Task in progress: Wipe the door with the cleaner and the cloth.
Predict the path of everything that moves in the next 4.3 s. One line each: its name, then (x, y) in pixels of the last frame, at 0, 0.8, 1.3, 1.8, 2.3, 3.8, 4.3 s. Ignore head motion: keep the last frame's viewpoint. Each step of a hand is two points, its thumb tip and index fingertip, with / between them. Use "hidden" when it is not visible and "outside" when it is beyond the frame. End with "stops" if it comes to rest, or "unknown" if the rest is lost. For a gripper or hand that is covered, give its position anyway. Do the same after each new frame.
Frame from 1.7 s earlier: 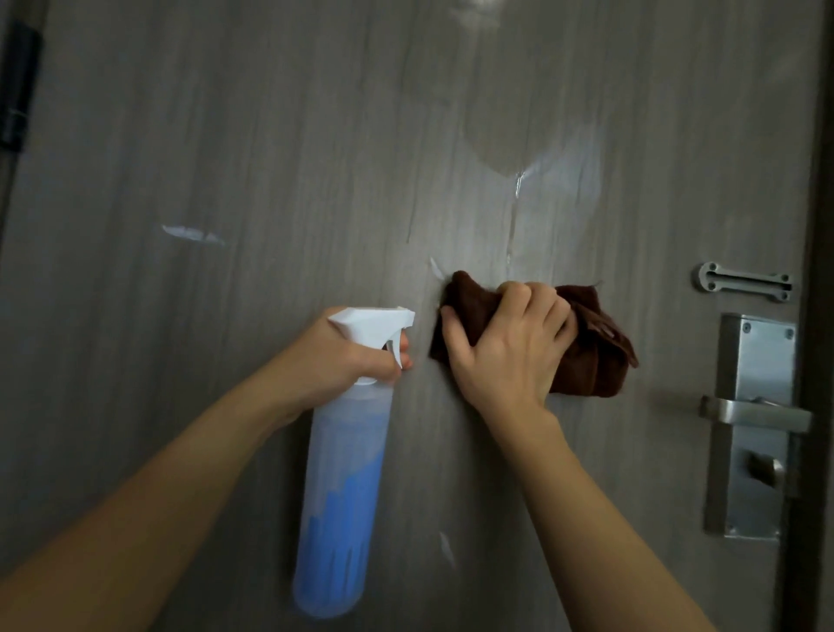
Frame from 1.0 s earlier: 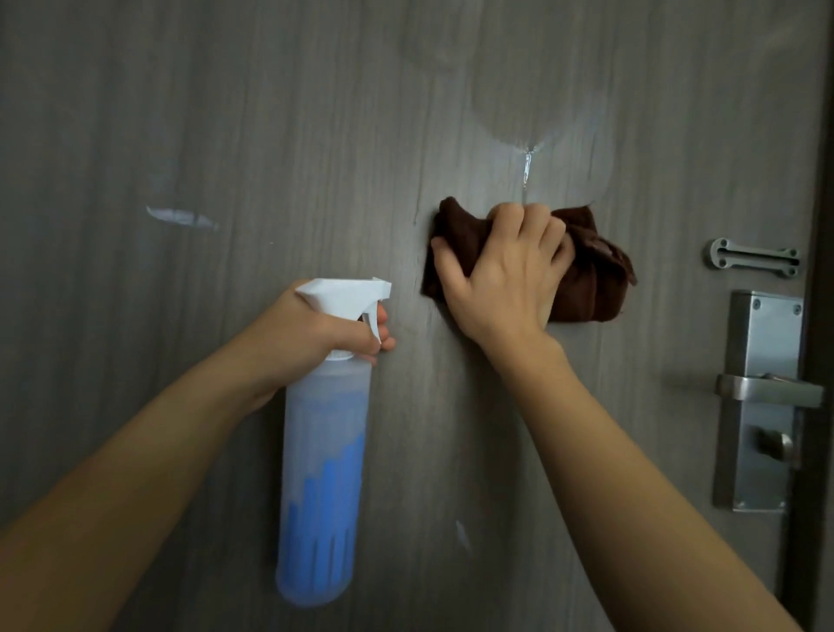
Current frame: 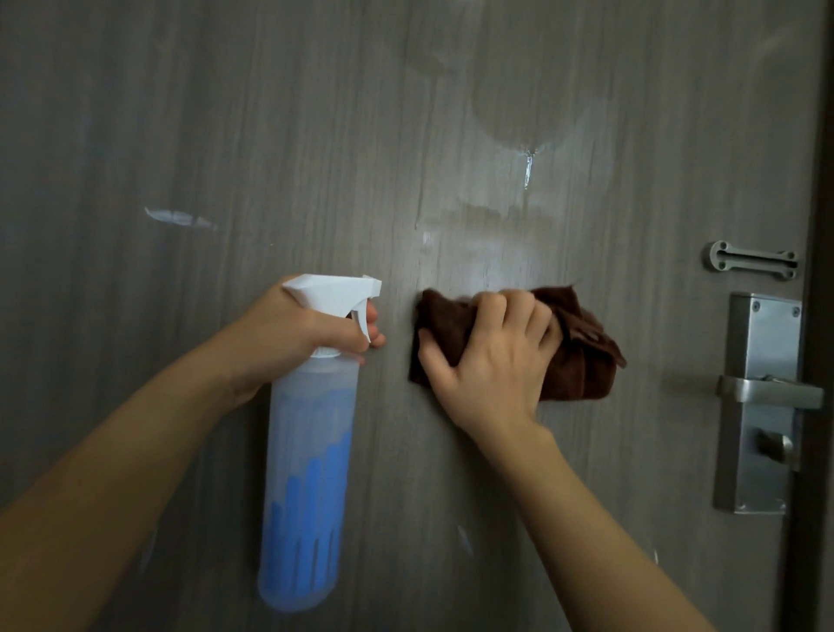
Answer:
translucent spray bottle with blue cleaner: (309, 443) (283, 428) (279, 418) (290, 380) (312, 416) (50, 444) (17, 441)
brown cloth: (516, 344) (503, 353) (498, 236) (504, 234) (515, 307) (420, 296) (410, 324)
left hand: (364, 350)/(370, 329) (341, 333)/(346, 314) (345, 328)/(349, 307) (359, 343)/(356, 301) (369, 319)/(346, 301) (126, 321)/(153, 294) (102, 321)/(121, 302)
right hand: (427, 330)/(478, 315) (413, 339)/(465, 326) (411, 210)/(463, 204) (418, 213)/(469, 209) (420, 300)/(470, 284) (326, 276)/(383, 265) (312, 306)/(372, 296)

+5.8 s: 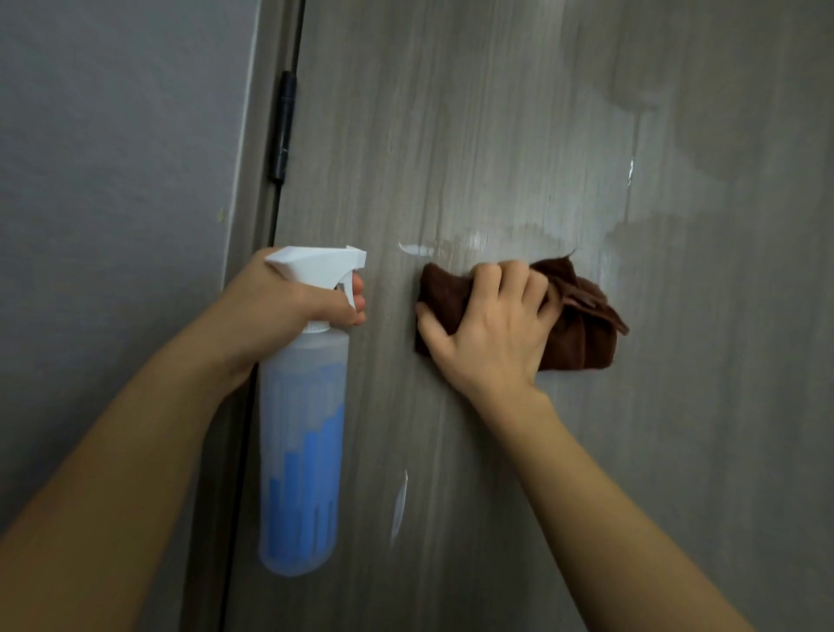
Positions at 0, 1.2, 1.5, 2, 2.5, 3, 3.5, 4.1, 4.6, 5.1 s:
translucent spray bottle with blue cleaner: (304, 412) (291, 410) (280, 409) (275, 408) (270, 407) (255, 415) (248, 422) (225, 453) (219, 465) (221, 471)
brown cloth: (520, 315) (491, 242) (486, 317) (473, 243) (455, 333) (448, 272) (435, 242) (403, 278) (396, 302) (379, 226)
left hand: (357, 319)/(362, 297) (346, 319)/(352, 294) (335, 319)/(340, 294) (334, 323)/(332, 293) (328, 321)/(326, 288) (315, 331)/(314, 305) (299, 329)/(298, 300) (292, 352)/(287, 316) (280, 360)/(280, 324) (279, 374)/(280, 335)
right hand: (424, 305)/(480, 293) (403, 220)/(453, 217) (398, 310)/(446, 297) (389, 221)/(440, 218) (368, 331)/(415, 312) (362, 266)/(409, 250) (343, 224)/(398, 215) (309, 269)/(364, 262) (302, 293)/(356, 287) (292, 210)/(343, 209)

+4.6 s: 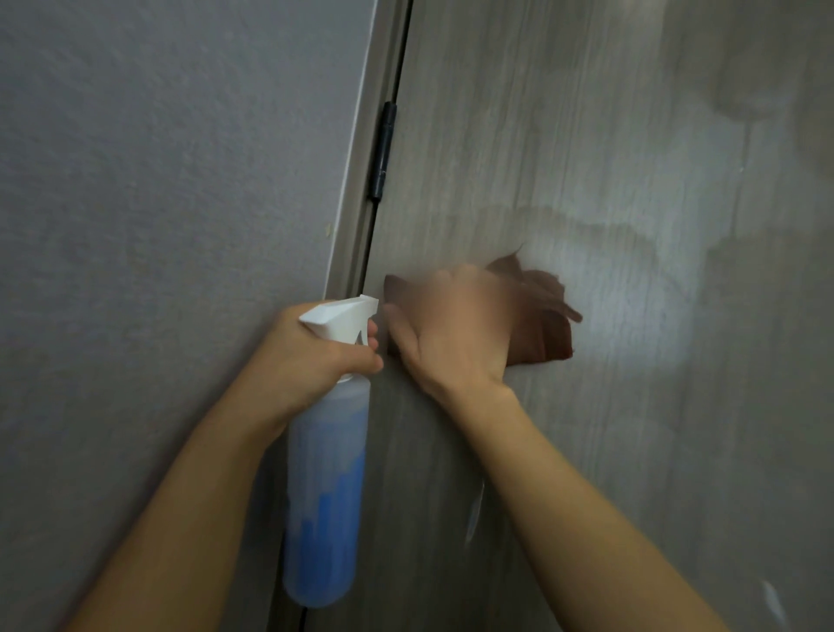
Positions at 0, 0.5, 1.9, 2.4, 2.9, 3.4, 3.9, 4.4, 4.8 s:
translucent spray bottle with blue cleaner: (327, 451) (328, 457) (343, 574) (346, 609) (338, 623) (334, 603) (333, 601) (331, 600) (318, 602)
brown cloth: (481, 313) (467, 241) (576, 404) (574, 410) (573, 418) (559, 505) (556, 436) (537, 473) (519, 558)
left hand: (379, 362)/(381, 329) (378, 374)/(380, 339) (406, 507)/(410, 479) (410, 537)/(413, 506) (406, 551)/(411, 517) (389, 536)/(391, 499) (388, 533)/(389, 500) (381, 534)/(386, 498) (366, 530)/(374, 489)
right hand: (395, 302)/(442, 298) (388, 226)/(433, 224) (486, 383)/(537, 379) (486, 385)/(538, 382) (488, 387)/(539, 389) (470, 471)/(522, 465) (474, 403)/(525, 409) (456, 432)/(507, 443) (433, 523)/(484, 511)

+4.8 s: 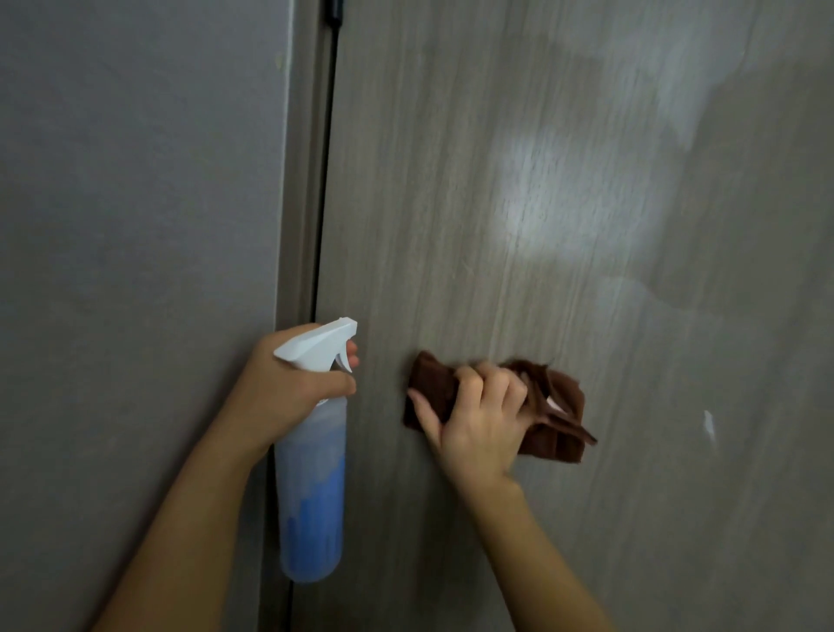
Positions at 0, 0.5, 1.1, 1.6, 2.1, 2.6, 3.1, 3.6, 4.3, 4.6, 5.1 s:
translucent spray bottle with blue cleaner: (311, 450) (310, 451) (313, 452) (310, 449) (311, 452) (319, 462) (333, 452) (379, 460) (554, 469) (616, 494) (605, 493)
brown cloth: (496, 408) (485, 295) (487, 301) (474, 412) (522, 314) (508, 392) (526, 330) (594, 295) (800, 283) (817, 295) (813, 303)
left hand: (353, 387)/(357, 353) (351, 386)/(359, 352) (354, 389)/(358, 359) (351, 386)/(358, 351) (353, 388)/(359, 356) (365, 396)/(369, 368) (380, 391)/(386, 355) (426, 393)/(435, 355) (601, 410)/(606, 382) (657, 431)/(664, 411) (642, 434)/(645, 419)
right hand: (416, 385)/(464, 373) (409, 259)/(457, 270) (407, 275)/(456, 279) (402, 388)/(446, 378) (446, 277)/(496, 287) (428, 369)/(475, 364) (447, 308)/(496, 307) (513, 275)/(561, 277) (700, 265)/(750, 261) (716, 274)/(771, 267) (719, 276)/(767, 275)

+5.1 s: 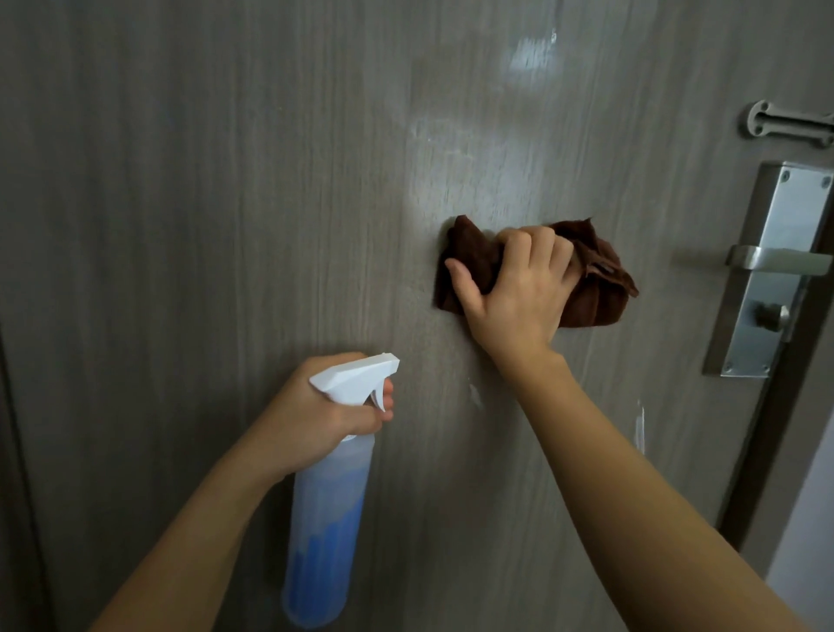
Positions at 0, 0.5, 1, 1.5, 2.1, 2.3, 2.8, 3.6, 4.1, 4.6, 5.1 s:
translucent spray bottle with blue cleaner: (330, 490) (312, 472) (286, 459) (270, 463) (255, 458) (252, 456) (258, 466) (286, 475) (353, 460) (379, 452) (419, 450)
brown cloth: (534, 274) (512, 416) (515, 307) (480, 395) (461, 425) (462, 342) (441, 434) (496, 446) (534, 359) (566, 334) (559, 422)
left hand: (374, 421)/(385, 405) (365, 409)/(368, 386) (335, 393)/(343, 366) (326, 401)/(332, 373) (307, 398)/(318, 369) (307, 393)/(317, 365) (316, 408)/(321, 374) (339, 412)/(348, 390) (397, 401)/(405, 379) (422, 395)/(428, 372) (461, 397)/(467, 375)
right hand: (456, 253)/(504, 249) (440, 404)/(483, 390) (446, 275)/(493, 281) (412, 369)/(457, 365) (386, 411)/(432, 396) (388, 317)/(438, 316) (369, 425)/(412, 407) (427, 437)/(470, 419) (463, 339)/(510, 332) (493, 315)/(540, 312) (487, 416)/(526, 399)

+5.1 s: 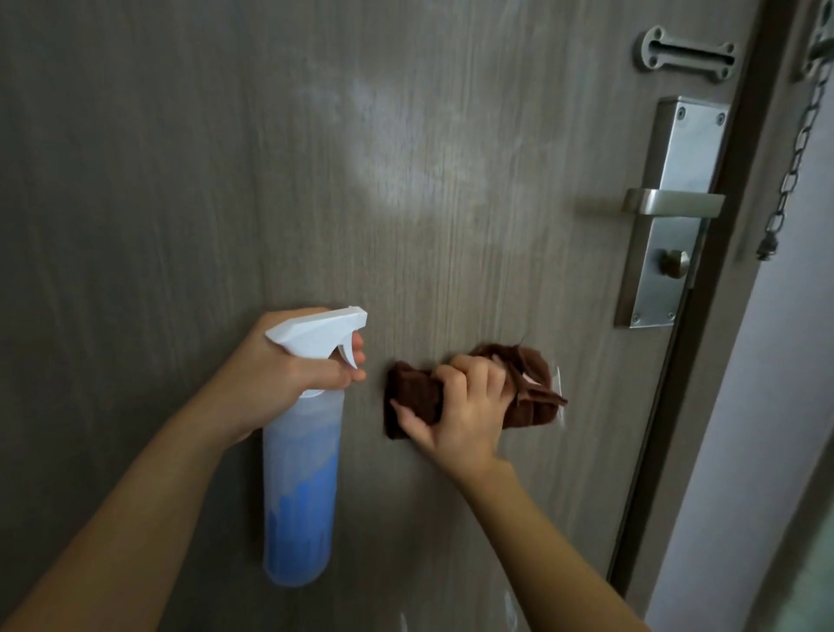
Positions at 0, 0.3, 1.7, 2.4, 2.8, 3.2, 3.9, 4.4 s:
translucent spray bottle with blue cleaner: (302, 446) (330, 444) (420, 472) (422, 462) (416, 472) (430, 465) (448, 463) (456, 464)
brown cloth: (472, 392) (519, 305) (567, 362) (567, 356) (572, 430) (581, 396) (584, 392) (584, 419)
left hand: (349, 380)/(359, 355) (379, 377)/(382, 355) (470, 421)/(466, 399) (467, 417)/(467, 394) (463, 426)/(463, 400) (479, 426)/(474, 399) (495, 423)/(487, 400) (497, 424)/(494, 400)
right hand: (397, 395)/(438, 372) (442, 299)/(488, 286) (521, 330)/(557, 334) (532, 312)/(558, 328) (547, 381)/(564, 400) (545, 348)/(575, 370) (550, 342)/(577, 362) (565, 363)/(581, 385)

